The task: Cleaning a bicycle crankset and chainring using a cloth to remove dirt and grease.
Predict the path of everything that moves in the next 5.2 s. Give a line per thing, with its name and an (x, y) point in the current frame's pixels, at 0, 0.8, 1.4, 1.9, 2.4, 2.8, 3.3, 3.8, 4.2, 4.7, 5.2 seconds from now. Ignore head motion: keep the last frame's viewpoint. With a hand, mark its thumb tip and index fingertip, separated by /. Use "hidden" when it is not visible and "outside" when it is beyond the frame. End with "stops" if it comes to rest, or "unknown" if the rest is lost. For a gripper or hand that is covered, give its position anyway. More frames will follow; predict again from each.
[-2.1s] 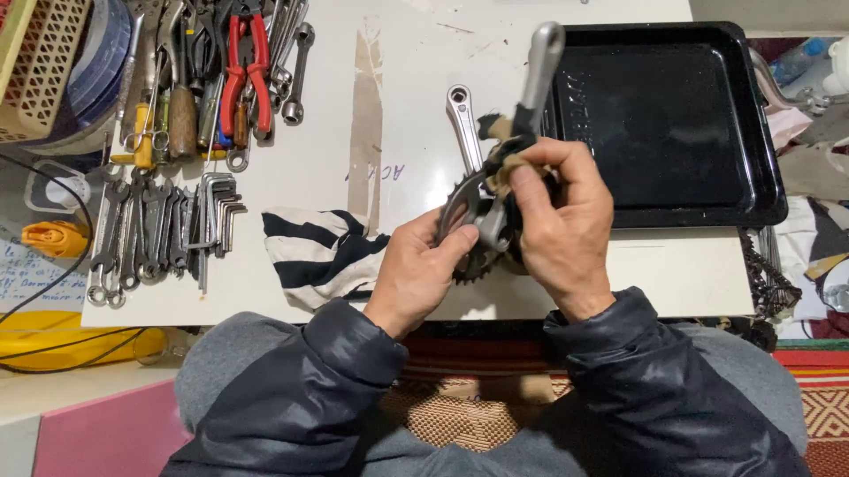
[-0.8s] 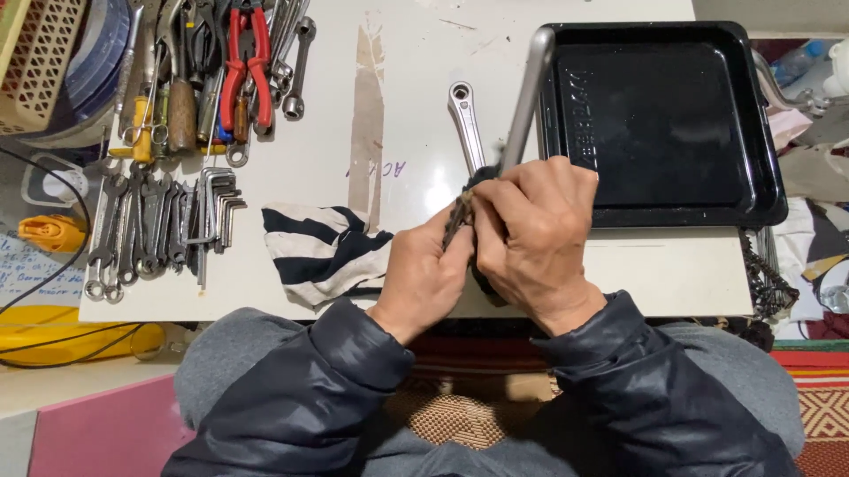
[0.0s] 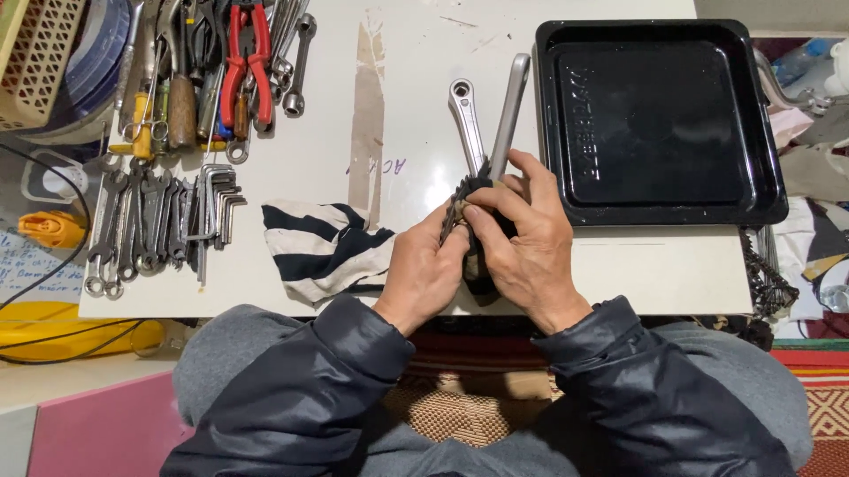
silver crank arm with chainring: (495, 170) (471, 166) (459, 166) (483, 174) (482, 175) (485, 178) (478, 179) (476, 174) (477, 181) (472, 180) (481, 176)
tan and black striped cloth: (475, 205) (500, 199) (503, 202) (507, 194) (513, 195) (513, 198) (512, 200) (518, 195) (509, 201) (507, 208) (511, 198)
left hand: (463, 228)/(468, 204) (447, 207)/(455, 202) (441, 210)/(447, 206) (464, 219)/(463, 204) (463, 221)/(459, 203) (471, 225)/(465, 205) (459, 219)/(454, 200) (462, 223)/(454, 197) (458, 219)/(453, 196) (451, 219)/(448, 197) (462, 228)/(457, 202)
right hand: (471, 206)/(472, 198) (462, 220)/(454, 205) (455, 231)/(450, 233) (469, 216)/(465, 207) (468, 219)/(462, 217) (475, 222)/(469, 224) (469, 233)/(460, 232) (471, 210)/(464, 204) (472, 237)/(462, 236) (470, 243)/(456, 244) (471, 217)/(460, 215)

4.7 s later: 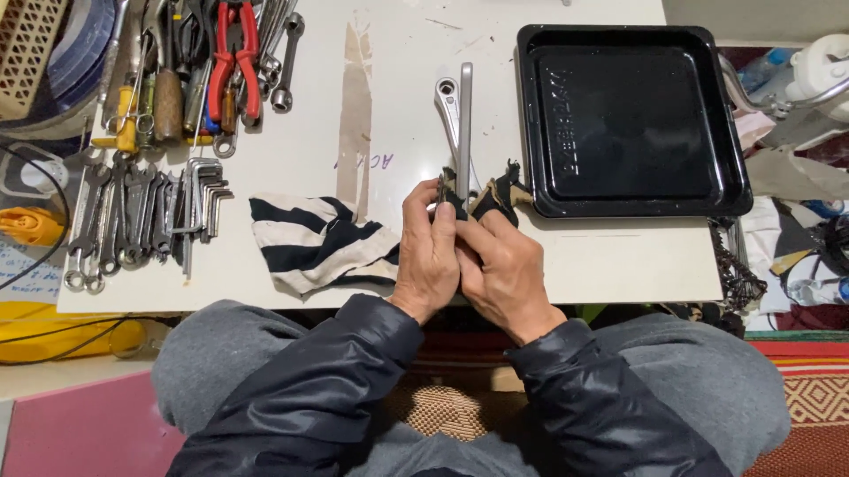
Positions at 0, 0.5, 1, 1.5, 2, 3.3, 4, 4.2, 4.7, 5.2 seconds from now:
silver crank arm with chainring: (463, 172) (471, 168) (466, 171) (454, 187) (455, 192) (426, 180) (432, 194) (433, 197) (434, 201) (436, 203)
tan and black striped cloth: (496, 199) (500, 189) (504, 189) (499, 241) (518, 240) (489, 209) (504, 205) stops
left hand: (442, 209)/(439, 190) (454, 217)/(448, 194) (450, 218)/(444, 195) (429, 202)/(431, 185) (410, 173)/(451, 177) (451, 172)/(446, 181) (464, 205)/(457, 196) (464, 211)/(455, 201) stops
right hand: (460, 234)/(447, 235) (462, 208)/(451, 206) (458, 212)/(447, 209) (521, 223)/(511, 214) (542, 202)/(537, 184) (478, 212)/(486, 193) (490, 228)/(476, 224) (491, 229)/(476, 224) (495, 231)/(477, 225) (498, 240)/(484, 239)

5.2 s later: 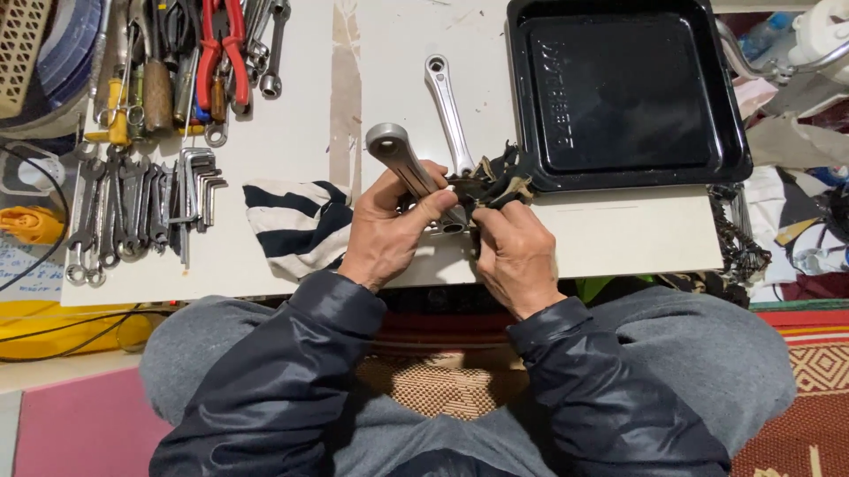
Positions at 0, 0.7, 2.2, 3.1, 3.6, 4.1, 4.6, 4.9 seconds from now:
silver crank arm with chainring: (422, 183) (415, 194) (426, 205) (425, 210) (426, 209) (426, 209) (416, 205) (412, 206)
tan and black striped cloth: (495, 186) (519, 211) (539, 200) (552, 200) (512, 182) (540, 214) (528, 210) (531, 210)
left hand: (453, 195)/(443, 182) (420, 158)/(417, 164) (434, 161)/(421, 175) (432, 188)/(406, 183) (428, 190)/(412, 175) (407, 178)/(413, 171) (401, 182)/(414, 163) (398, 171)/(407, 171)
right hand: (488, 219)/(474, 219) (538, 209)/(536, 195) (594, 150)/(602, 134) (471, 225)/(474, 186) (506, 154)/(507, 144) (441, 192)/(444, 172) (390, 213)/(420, 164) (400, 214)/(428, 163)

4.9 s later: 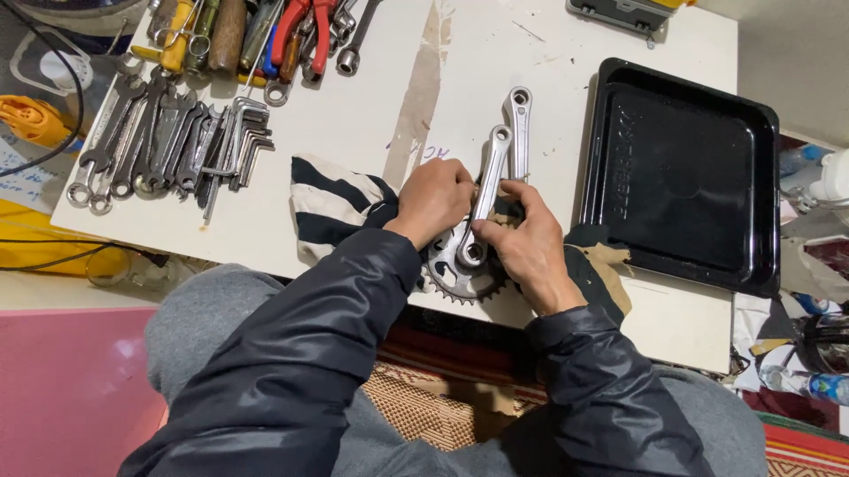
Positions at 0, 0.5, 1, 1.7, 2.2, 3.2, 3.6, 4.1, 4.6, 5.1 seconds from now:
left hand: (464, 184)/(470, 186) (418, 188)/(411, 184) (456, 255)/(442, 235) (475, 245)/(454, 242) (454, 231)/(464, 213) (496, 275)/(464, 219) (493, 248)/(466, 218) (494, 250)/(463, 222) (462, 235)/(460, 224) (448, 237)/(448, 234)
right hand: (468, 231)/(503, 187) (462, 268)/(497, 212) (464, 254)/(490, 228) (475, 247)/(495, 215) (473, 249)/(499, 251) (493, 257)/(496, 230) (497, 241)/(496, 228) (504, 237)/(505, 229) (472, 237)/(487, 211) (471, 248)/(480, 217)

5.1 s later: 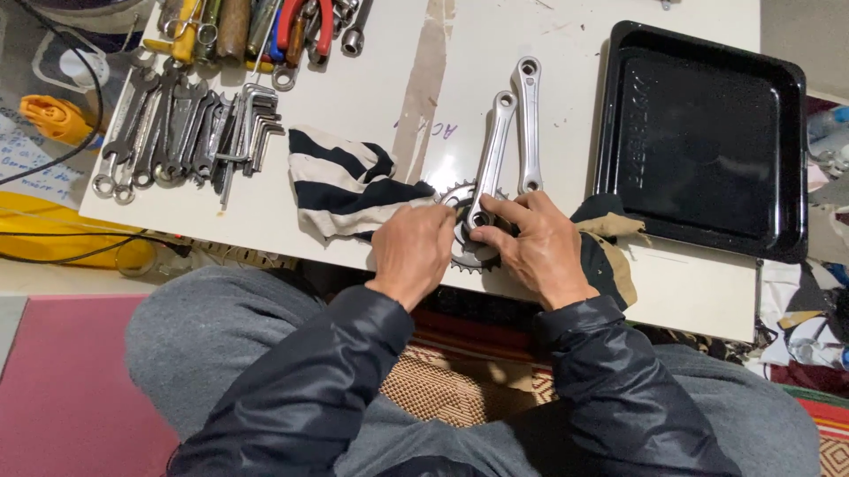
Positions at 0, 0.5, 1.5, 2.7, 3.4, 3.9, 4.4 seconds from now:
white and black striped cloth: (345, 186) (345, 186) (345, 186) (345, 186) (322, 170) (328, 169) (305, 183)
left hand: (452, 221)/(452, 218) (442, 256)/(445, 256) (457, 213)/(464, 208) (474, 180)/(476, 178) (377, 206)/(382, 186) (412, 233)/(413, 191) (420, 207)/(421, 175)

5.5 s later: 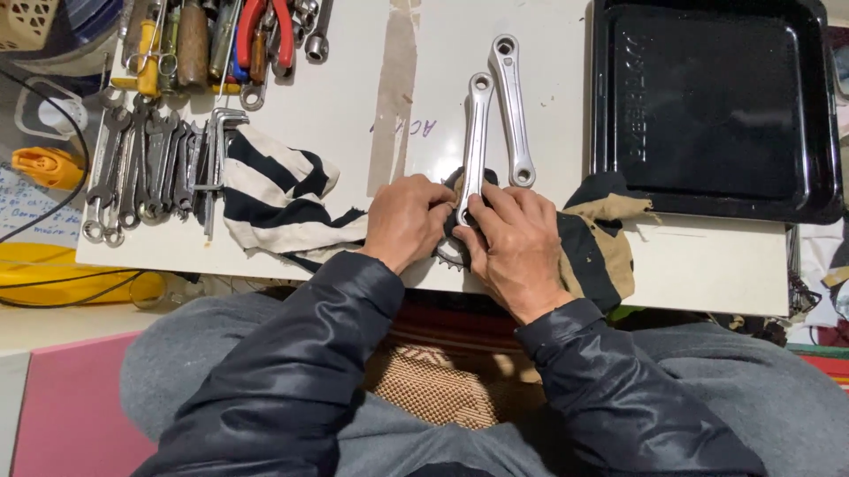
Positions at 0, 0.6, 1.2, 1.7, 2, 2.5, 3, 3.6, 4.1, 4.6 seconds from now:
tan and black striped cloth: (590, 241) (598, 243) (611, 229) (584, 240) (559, 241) (592, 216) (591, 226) (579, 281) (600, 253) (591, 234)
left hand: (449, 203)/(454, 194) (453, 194)/(456, 191) (492, 224)/(461, 191) (492, 222)/(465, 186) stops
right hand: (455, 225)/(469, 201) (458, 222)/(472, 199) (511, 234)/(519, 216) (642, 169)/(635, 179) (595, 151)/(586, 161) (495, 180)/(499, 175) (498, 196)/(495, 193) (590, 238)/(587, 228) (496, 209)/(494, 200) (499, 188)/(496, 189)

